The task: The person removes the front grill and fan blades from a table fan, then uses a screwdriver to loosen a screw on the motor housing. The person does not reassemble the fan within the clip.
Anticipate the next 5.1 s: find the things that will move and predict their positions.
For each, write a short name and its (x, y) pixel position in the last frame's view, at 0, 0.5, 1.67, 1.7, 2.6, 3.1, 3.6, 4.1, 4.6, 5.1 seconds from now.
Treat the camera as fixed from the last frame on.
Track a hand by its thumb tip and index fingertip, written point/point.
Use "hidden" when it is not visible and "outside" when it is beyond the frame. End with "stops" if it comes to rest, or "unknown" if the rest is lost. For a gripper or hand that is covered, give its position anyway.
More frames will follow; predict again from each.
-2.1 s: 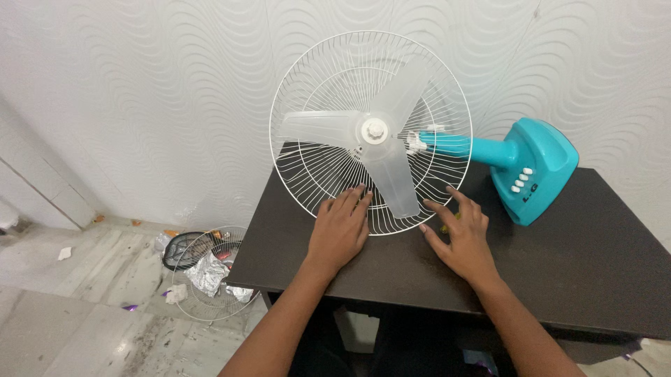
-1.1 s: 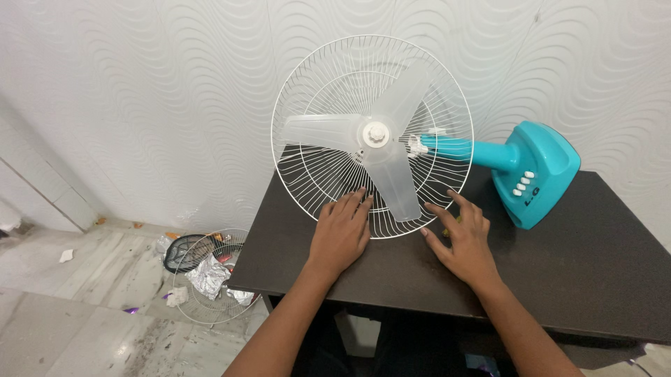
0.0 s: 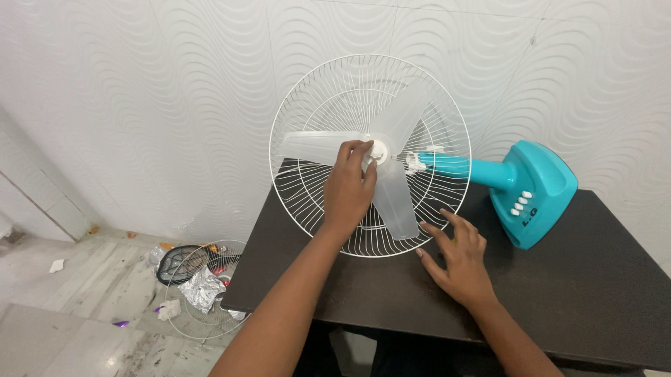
left hand: (373, 167)/(370, 146) (374, 159)/(372, 145) (353, 172)/(323, 138) (356, 179)/(323, 143) (356, 200)/(364, 175) (354, 194)/(365, 176) stops
right hand: (419, 255)/(422, 226) (419, 257)/(425, 225) (440, 252)/(436, 221) (441, 252)/(438, 220) (380, 183)/(393, 153) (378, 167)/(388, 154) (384, 172)/(383, 154) (384, 171)/(384, 153) (371, 169)/(390, 157) (373, 167)/(385, 160)

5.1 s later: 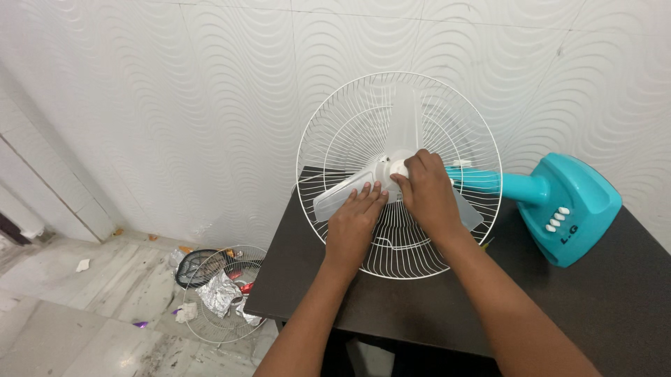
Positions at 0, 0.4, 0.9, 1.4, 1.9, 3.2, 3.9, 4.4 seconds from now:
left hand: (374, 207)/(386, 190) (374, 207)/(385, 192) (374, 208)/(385, 190) (375, 209)/(384, 190) (387, 213)/(386, 171) (391, 222)/(384, 173) stops
right hand: (395, 176)/(406, 169) (397, 182)/(407, 172) (394, 176)/(415, 172) (393, 160)/(415, 182) (403, 180)/(405, 152) (389, 185)/(408, 166) (391, 196)/(403, 185) (389, 193)/(407, 178)

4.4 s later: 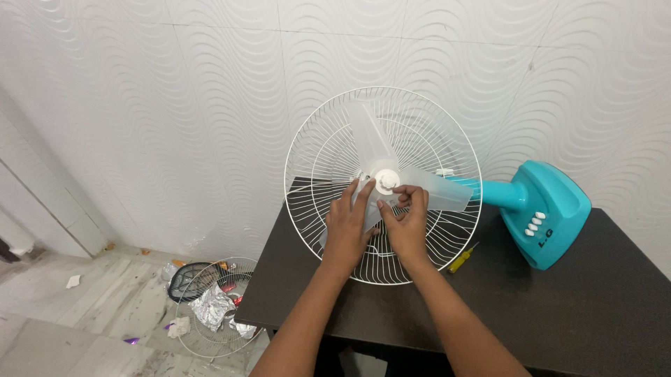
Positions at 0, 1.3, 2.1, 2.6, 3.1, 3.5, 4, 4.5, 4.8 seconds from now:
left hand: (378, 233)/(372, 183) (378, 231)/(371, 189) (379, 231)/(371, 189) (379, 231)/(373, 186) (390, 229)/(375, 174) (392, 213)/(385, 168) (387, 215)/(376, 177) (385, 214)/(377, 173) (386, 226)/(380, 180)
right hand: (378, 203)/(395, 187) (380, 207)/(394, 183) (381, 207)/(400, 182) (380, 204)/(398, 184) (381, 204)/(397, 182) (385, 205)/(404, 177) (382, 208)/(397, 189) (383, 207)/(402, 179) (383, 215)/(399, 185)

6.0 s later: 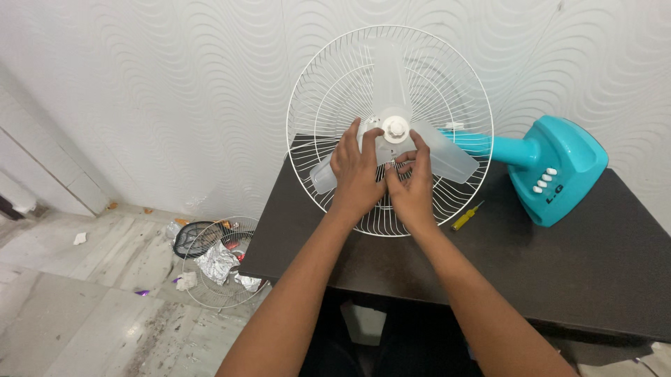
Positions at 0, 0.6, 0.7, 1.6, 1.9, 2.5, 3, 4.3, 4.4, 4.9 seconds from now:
translucent three-blade fan propeller: (394, 133) (395, 130) (394, 131) (390, 128) (392, 129) (392, 129) (392, 129) (395, 127) (396, 125) (441, 155)
white round blade cap nut: (395, 129) (396, 127) (395, 128) (394, 128) (399, 141) (392, 160) (363, 181) (305, 181) (308, 179) (373, 188)
left hand: (388, 170)/(380, 127) (386, 172)/(384, 127) (386, 172)/(383, 125) (390, 170)/(393, 124) (400, 177)/(404, 139) (389, 187)/(398, 164) (358, 188)/(355, 168) (306, 191)/(295, 184) (308, 191)/(298, 183) (365, 200)/(364, 192)
right hand: (387, 168)/(408, 137) (386, 167)/(411, 128) (386, 169)/(406, 132) (388, 168)/(394, 142) (392, 177)/(395, 153) (403, 180)/(395, 177) (397, 184)/(393, 178) (378, 161)/(372, 159) (384, 162)/(377, 158) (454, 192)/(441, 183)

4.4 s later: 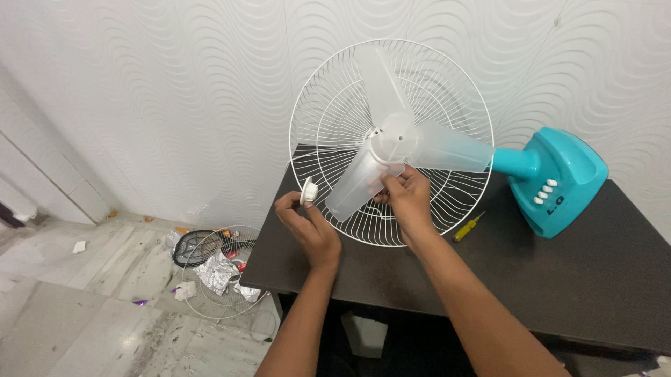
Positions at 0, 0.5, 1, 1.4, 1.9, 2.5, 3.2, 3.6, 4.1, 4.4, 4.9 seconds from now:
translucent three-blade fan propeller: (397, 138) (441, 168) (433, 206) (430, 209) (525, 167) outside (633, 246) stops
white round blade cap nut: (309, 192) (375, 200) (408, 210) (424, 227) (516, 197) outside (635, 256) (610, 248) (570, 257) (572, 257) (576, 257)
left hand: (309, 203)/(300, 195) (367, 212)/(366, 205) (393, 224)/(397, 218) (407, 239)/(411, 233) (418, 234)/(422, 217) (475, 265)/(481, 256) (411, 247)/(433, 238) (411, 247)/(433, 238) (416, 247)/(434, 238) (427, 257)/(428, 233) (388, 256)/(376, 242)
right hand: (385, 174)/(378, 170) (455, 205)/(441, 196) (437, 242)/(447, 212) (423, 226)/(416, 228) (514, 192)/(510, 186) outside (637, 249)/(639, 253) (605, 252)/(611, 237) (561, 263)/(584, 250) (529, 247)/(540, 252) (440, 231)/(448, 223)

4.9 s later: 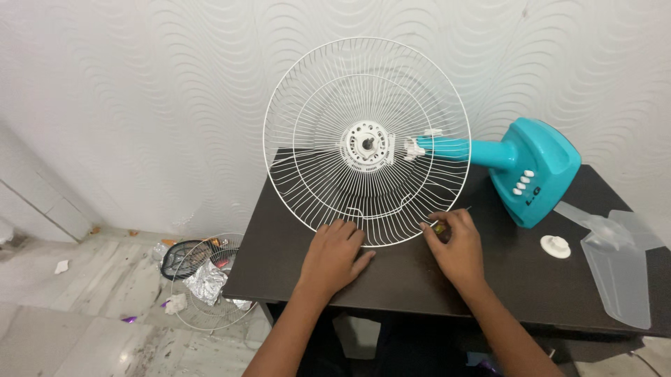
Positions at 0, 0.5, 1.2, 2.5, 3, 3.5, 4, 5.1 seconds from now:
left hand: (371, 254)/(359, 241) (377, 260)/(363, 252) (367, 178)/(356, 149) (371, 173)/(349, 152) (360, 176)/(348, 150) (360, 175)/(348, 152) (361, 175)/(348, 154) (360, 177)/(346, 158)
right hand: (422, 226)/(430, 218) (423, 231)/(430, 232) (414, 234)/(432, 241) (386, 202)/(395, 190) (365, 194)/(366, 169) (367, 193)/(365, 169) (368, 194)/(366, 169) (369, 191)/(372, 171)

